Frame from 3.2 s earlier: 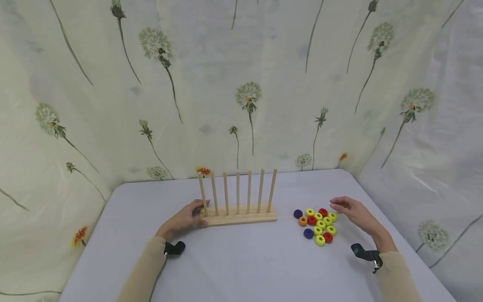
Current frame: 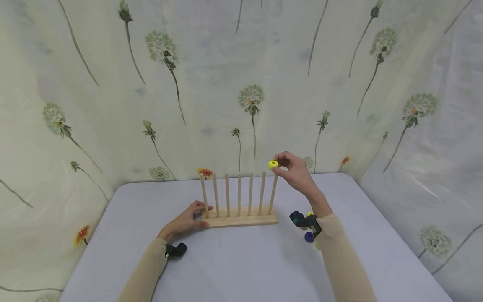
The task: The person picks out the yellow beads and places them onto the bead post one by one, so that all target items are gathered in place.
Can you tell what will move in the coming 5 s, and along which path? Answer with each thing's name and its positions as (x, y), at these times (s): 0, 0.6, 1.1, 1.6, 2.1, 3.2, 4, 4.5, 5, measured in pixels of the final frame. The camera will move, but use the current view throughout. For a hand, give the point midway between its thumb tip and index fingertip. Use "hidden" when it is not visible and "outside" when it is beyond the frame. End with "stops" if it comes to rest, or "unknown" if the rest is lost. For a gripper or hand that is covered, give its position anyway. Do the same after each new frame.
yellow bead: (273, 164) (266, 167) (264, 170) (260, 213) stops
right hand: (280, 165) (273, 168) (272, 171) (272, 171) (278, 169) (335, 210) (334, 222) (334, 222) (336, 218)

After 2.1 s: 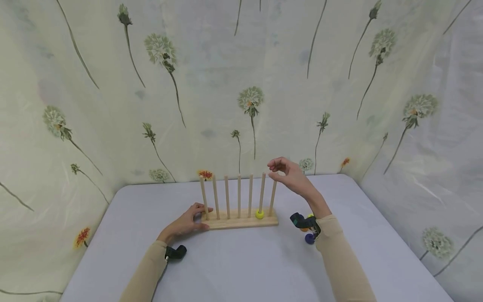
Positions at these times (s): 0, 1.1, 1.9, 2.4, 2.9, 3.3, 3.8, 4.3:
yellow bead: (329, 226) (329, 226) (328, 225) (328, 225) (331, 221) (325, 203) (301, 176) (275, 168)
right hand: (277, 170) (336, 211) (335, 224) (334, 224) (336, 219) (331, 201) (307, 176) (283, 167)

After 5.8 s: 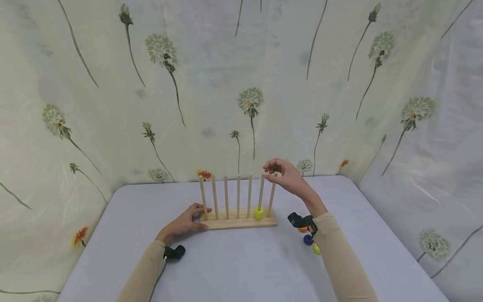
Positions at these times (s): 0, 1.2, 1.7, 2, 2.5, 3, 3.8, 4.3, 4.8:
yellow bead: (329, 238) (329, 238) (329, 238) (329, 238) (329, 237) (330, 234) (319, 201) (289, 174) (268, 168)
right hand: (273, 172) (324, 202) (338, 227) (336, 232) (334, 235) (335, 231) (325, 199) (297, 174) (278, 167)

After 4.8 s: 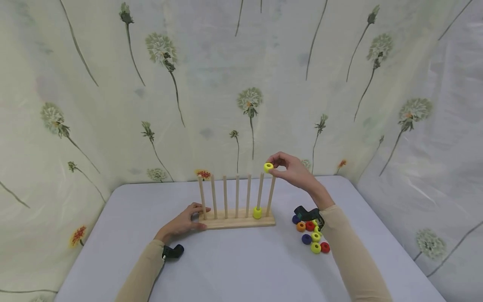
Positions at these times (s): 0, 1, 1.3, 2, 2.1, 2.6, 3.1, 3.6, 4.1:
yellow bead: (268, 167) (260, 205) stops
yellow bead: (318, 230) (318, 230) (318, 230) (318, 230) (318, 230) (318, 230) (318, 230) (318, 229) (319, 220)
right hand: (277, 167) (271, 171) (272, 171) (303, 185) (308, 190) (325, 215) (326, 226) (324, 227) (325, 217)

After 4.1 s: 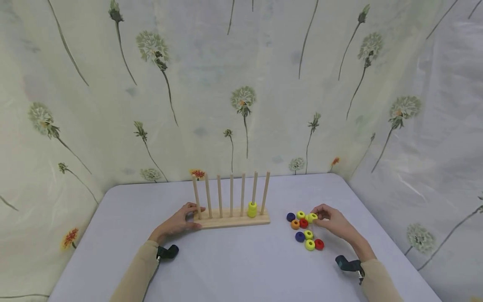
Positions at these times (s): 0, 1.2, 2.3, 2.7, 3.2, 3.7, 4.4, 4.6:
yellow bead: (313, 217) (269, 167) (257, 170) (253, 202) stops
right hand: (319, 214) (276, 167) (264, 171) (265, 170) (277, 170) (304, 194) (319, 225) (317, 228)

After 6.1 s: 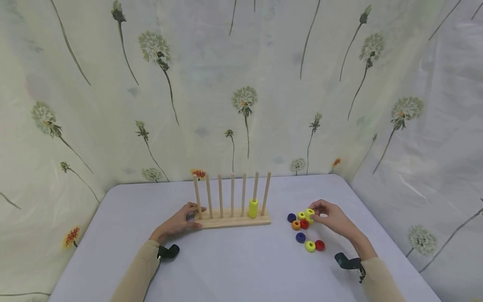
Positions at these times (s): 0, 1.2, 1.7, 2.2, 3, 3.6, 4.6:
yellow bead: (310, 212) (262, 167) (257, 169) (254, 198) stops
right hand: (316, 211) (270, 167) (266, 170) (266, 170) (288, 175) (311, 213) (315, 240)

